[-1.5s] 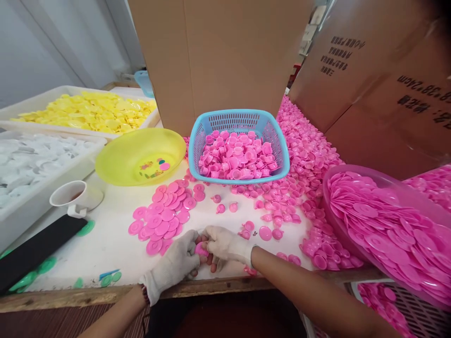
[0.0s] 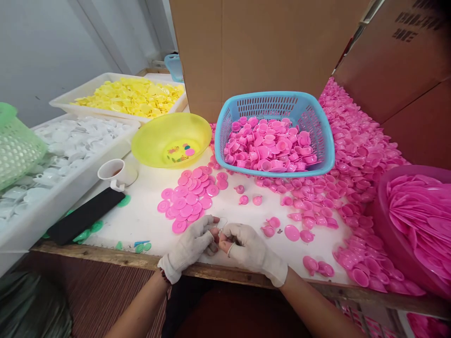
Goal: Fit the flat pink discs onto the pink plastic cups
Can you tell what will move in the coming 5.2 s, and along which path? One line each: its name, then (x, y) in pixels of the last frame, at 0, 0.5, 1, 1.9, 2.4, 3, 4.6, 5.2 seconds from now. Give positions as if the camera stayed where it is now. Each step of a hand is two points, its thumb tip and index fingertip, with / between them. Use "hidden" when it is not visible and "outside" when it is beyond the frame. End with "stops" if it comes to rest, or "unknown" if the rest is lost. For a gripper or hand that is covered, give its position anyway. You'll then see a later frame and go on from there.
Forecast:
pink cup with disc: hidden hidden hidden hidden hidden (257, 229) (245, 244) (237, 250)
right hand: (225, 244)/(227, 250) (224, 249)/(226, 255) (265, 279)/(272, 287) outside unknown

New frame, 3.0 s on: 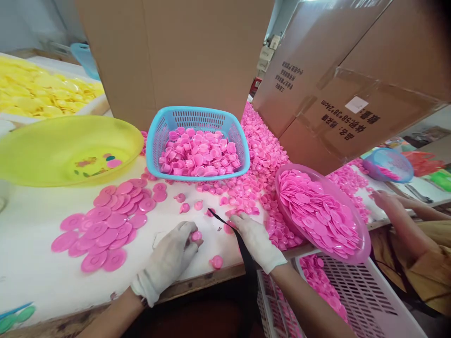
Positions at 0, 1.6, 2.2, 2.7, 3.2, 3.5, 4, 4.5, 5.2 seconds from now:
pink cup with disc: (197, 236) (186, 256) (175, 265) (181, 240) (179, 235) (177, 233) (175, 241) (173, 237) hidden
left hand: (198, 237)/(198, 237) (183, 254)/(190, 245) (175, 269)/(181, 265) (179, 238)/(180, 235) (184, 239)/(182, 237) (176, 236)/(176, 231) (175, 244)/(180, 234) (177, 240)/(177, 242) (50, 305)/(38, 323)
right hand: (238, 226)/(229, 220) (288, 304)/(290, 319) (240, 245)/(234, 241) (188, 240)/(191, 239) (185, 241)/(179, 234) (182, 241)/(177, 229) (189, 242)/(175, 233) (185, 245)/(175, 241) (219, 247)/(220, 253)

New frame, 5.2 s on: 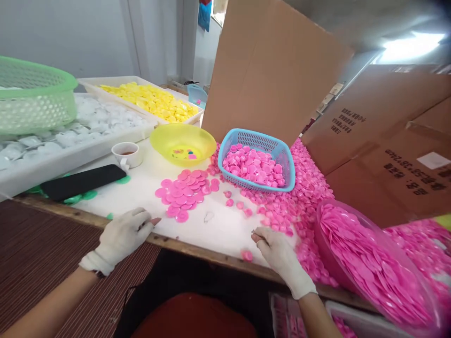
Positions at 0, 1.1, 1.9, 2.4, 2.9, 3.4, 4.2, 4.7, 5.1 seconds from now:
small pink cup: (240, 205) (240, 205) (240, 205) (240, 205) (240, 205) (240, 205) (240, 205) (243, 201) (241, 221)
small pink cup: (248, 212) (248, 212) (248, 212) (248, 212) (248, 212) (248, 212) (244, 218) (254, 205) (254, 205)
left hand: (160, 217)/(149, 225) (151, 251)/(145, 238) (152, 254)/(145, 240) (151, 247)/(144, 238) (176, 217)/(174, 197) (196, 192)/(194, 178) (229, 205)/(232, 209) (231, 193)/(234, 195) (232, 208)/(232, 211)
right hand: (256, 236)/(256, 241) (249, 265)/(254, 255) (250, 263)/(255, 259) (253, 262)/(253, 269) (254, 264)/(252, 271) (255, 246)/(253, 251) (239, 227)/(233, 227) (243, 210)/(239, 209) (246, 207)/(242, 205)

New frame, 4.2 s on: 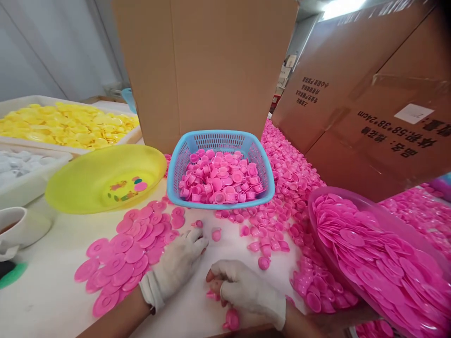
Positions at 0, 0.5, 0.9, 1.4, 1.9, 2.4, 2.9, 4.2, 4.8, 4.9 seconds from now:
small pink cup: (216, 235) (218, 236) (218, 275) (218, 275) (218, 275) (218, 275) hidden hidden hidden hidden
small pink cup: (198, 224) (201, 229) (203, 234) (206, 240) (200, 258) (200, 258) (200, 258) hidden hidden hidden
small pink cup: (212, 294) (222, 304) stops
small pink cup: hidden hidden hidden (213, 247) (215, 252) (204, 280) (203, 290) hidden hidden hidden
small pink cup: hidden hidden hidden hidden (206, 245) (196, 228) (198, 227) (207, 262) stops
left hand: (199, 252)/(207, 253) (198, 232)/(205, 229) (204, 254)/(206, 258) (203, 250)/(209, 234) (198, 242)/(206, 241) (201, 225)/(200, 223) (198, 223)/(199, 219) (206, 253)/(212, 242) (193, 241)/(199, 240) (192, 241)/(198, 242)
right hand: (217, 287)/(209, 290) (220, 251)/(214, 252) (223, 244)/(217, 243) (217, 244)/(212, 244) (219, 247)/(214, 247) (246, 223)/(239, 221) (201, 297)/(201, 288) (241, 239)/(236, 241) (234, 223)/(231, 217) (230, 228)/(226, 224)

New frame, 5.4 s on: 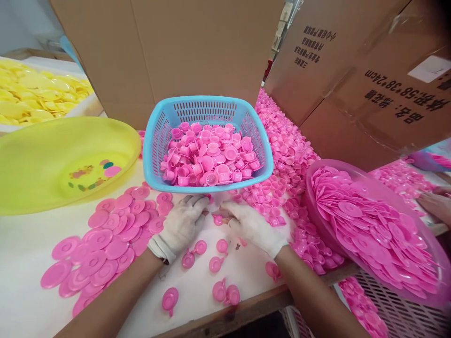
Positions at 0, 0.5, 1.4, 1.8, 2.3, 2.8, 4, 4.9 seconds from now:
left hand: (203, 212)/(211, 205) (206, 210)/(217, 209) (194, 228)/(199, 227) (226, 240)/(228, 241) (227, 237)/(240, 230) (200, 218)/(209, 214) (204, 197)/(211, 190) (194, 210)/(199, 202)
right hand: (233, 220)/(221, 214) (247, 246)/(237, 246) (265, 249)/(259, 246) (266, 239)/(257, 233) (267, 220)/(258, 216) (245, 232)/(237, 231) (231, 206)/(225, 207) (221, 206)/(215, 198)

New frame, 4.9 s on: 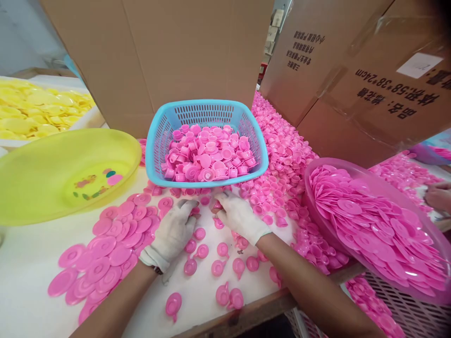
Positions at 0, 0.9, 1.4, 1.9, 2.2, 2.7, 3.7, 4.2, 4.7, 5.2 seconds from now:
left hand: (194, 214)/(199, 206) (194, 215)/(193, 219) (175, 206)/(180, 193) (185, 211)/(189, 206) (188, 208)/(186, 201) (178, 236)/(184, 233) (173, 249)/(179, 254) (178, 228)/(179, 226) (161, 225)/(163, 223) (170, 231)/(171, 225)
right hand: (221, 209)/(215, 201) (211, 213)/(207, 221) (199, 206)/(192, 196) (209, 208)/(206, 215) (202, 213)/(186, 203) (200, 219)/(186, 215) (196, 229)/(190, 230) (197, 222)/(188, 227) (197, 218)/(194, 224) (197, 219)/(191, 222)

